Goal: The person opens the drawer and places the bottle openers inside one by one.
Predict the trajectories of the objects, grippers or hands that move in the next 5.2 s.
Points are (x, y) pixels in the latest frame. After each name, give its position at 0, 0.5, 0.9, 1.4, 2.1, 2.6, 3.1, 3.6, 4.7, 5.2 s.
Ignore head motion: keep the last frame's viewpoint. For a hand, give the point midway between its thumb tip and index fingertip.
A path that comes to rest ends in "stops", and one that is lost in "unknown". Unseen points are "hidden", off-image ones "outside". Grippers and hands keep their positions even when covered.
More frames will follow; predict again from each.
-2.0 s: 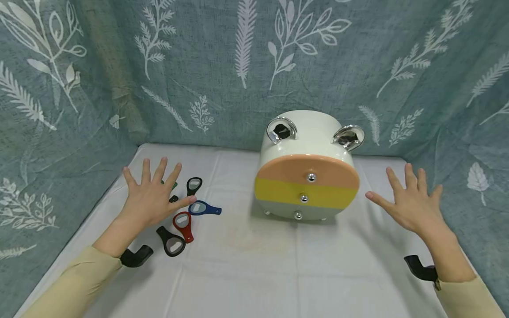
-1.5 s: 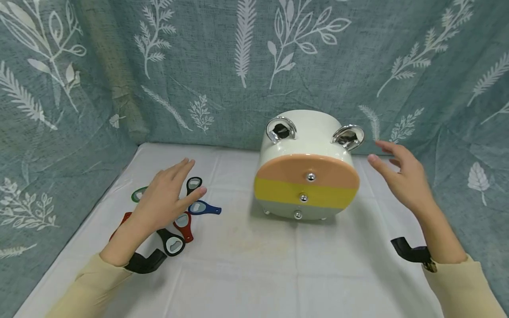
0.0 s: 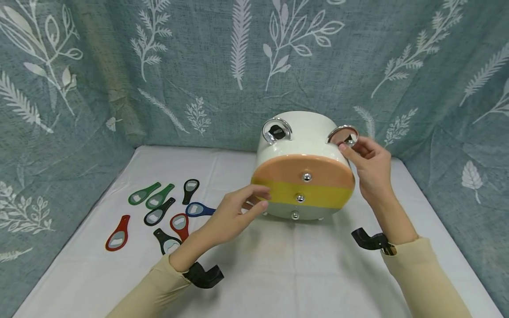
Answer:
orange drawer with silver knob: (304, 170) (304, 170) (304, 170) (304, 170) (306, 172) (305, 172) (307, 178) (310, 187) (308, 193) (308, 193)
left hand: (260, 197) (272, 188) (284, 181) (297, 178) (298, 177) (299, 179) (299, 187) (302, 200) (266, 226) (186, 204)
right hand: (330, 145) (330, 146) (331, 146) (332, 146) (332, 146) (332, 146) (334, 148) (338, 154) stops

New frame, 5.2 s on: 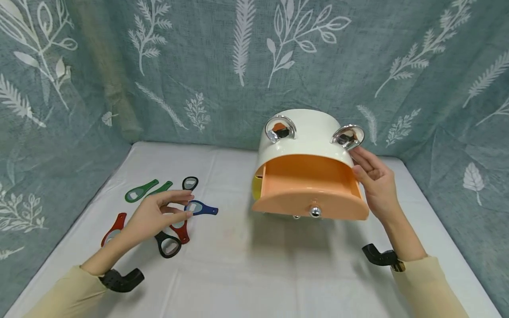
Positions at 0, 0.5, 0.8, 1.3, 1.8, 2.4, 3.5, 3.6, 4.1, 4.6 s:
blue bottle opener: (200, 208) (200, 208) (200, 208) (203, 210) (205, 213) (204, 218) (216, 166) (226, 167) (263, 165) (287, 172)
left hand: (185, 203) (187, 198) (187, 202) (191, 205) (194, 209) (194, 216) (203, 170) (211, 169) (247, 169) (273, 174)

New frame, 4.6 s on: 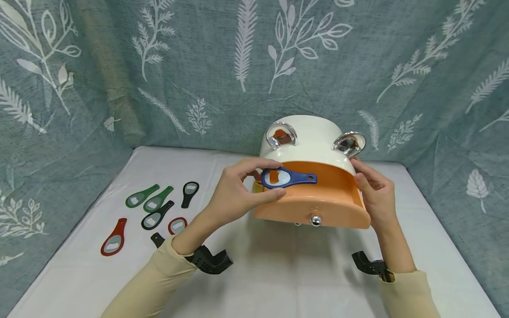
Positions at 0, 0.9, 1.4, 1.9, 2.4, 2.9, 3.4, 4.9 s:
blue bottle opener: (286, 178) (296, 194) stops
black bottle opener: (189, 193) (189, 193) (189, 193) (189, 193) (191, 190) (198, 202) (198, 202) (197, 206)
left hand: (271, 180) (220, 174) (180, 188) (181, 193) (182, 193) (183, 199) stops

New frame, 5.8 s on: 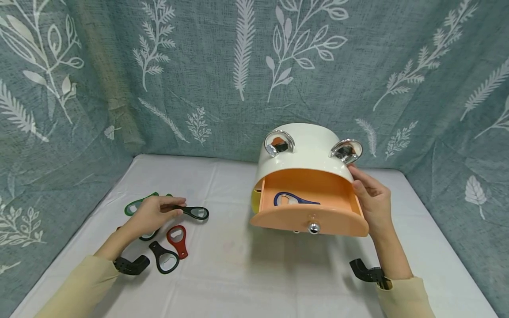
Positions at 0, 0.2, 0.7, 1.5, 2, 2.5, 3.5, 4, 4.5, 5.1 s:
black bottle opener: (192, 211) (189, 201) (210, 181) (287, 187) (302, 204) hidden hidden hidden hidden hidden
left hand: (177, 204) (173, 196) (187, 182) (258, 184) (266, 186) (192, 213) (166, 226) (167, 225) (165, 226) (168, 233)

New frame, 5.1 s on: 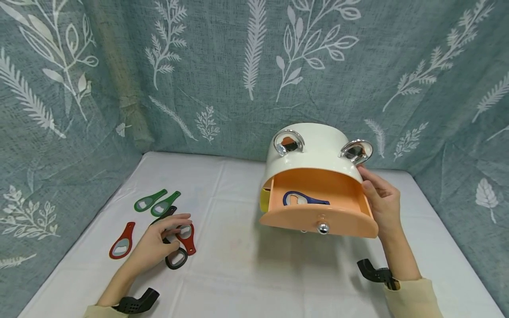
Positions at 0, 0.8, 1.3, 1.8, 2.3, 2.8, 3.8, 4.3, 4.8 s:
red bottle opener: (186, 237) (187, 236) (191, 236) (192, 238) (194, 238) (194, 237) (225, 191) (274, 178) (297, 179)
left hand: (177, 229) (180, 230) (183, 230) (183, 231) (185, 234) (185, 233) (211, 191) (259, 177) (282, 177)

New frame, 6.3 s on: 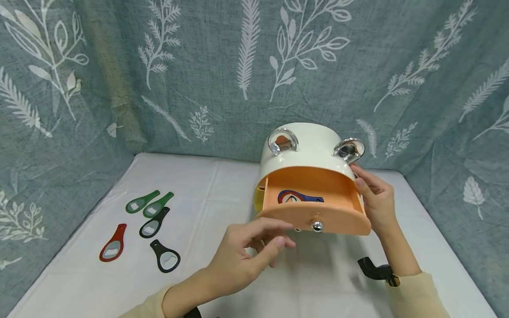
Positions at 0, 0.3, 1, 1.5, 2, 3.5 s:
orange drawer with silver knob: (313, 206) (313, 206) (313, 206) (313, 206) (310, 207) (311, 193)
left hand: (277, 232) (286, 238) (294, 231) (302, 229) (304, 226) (305, 203)

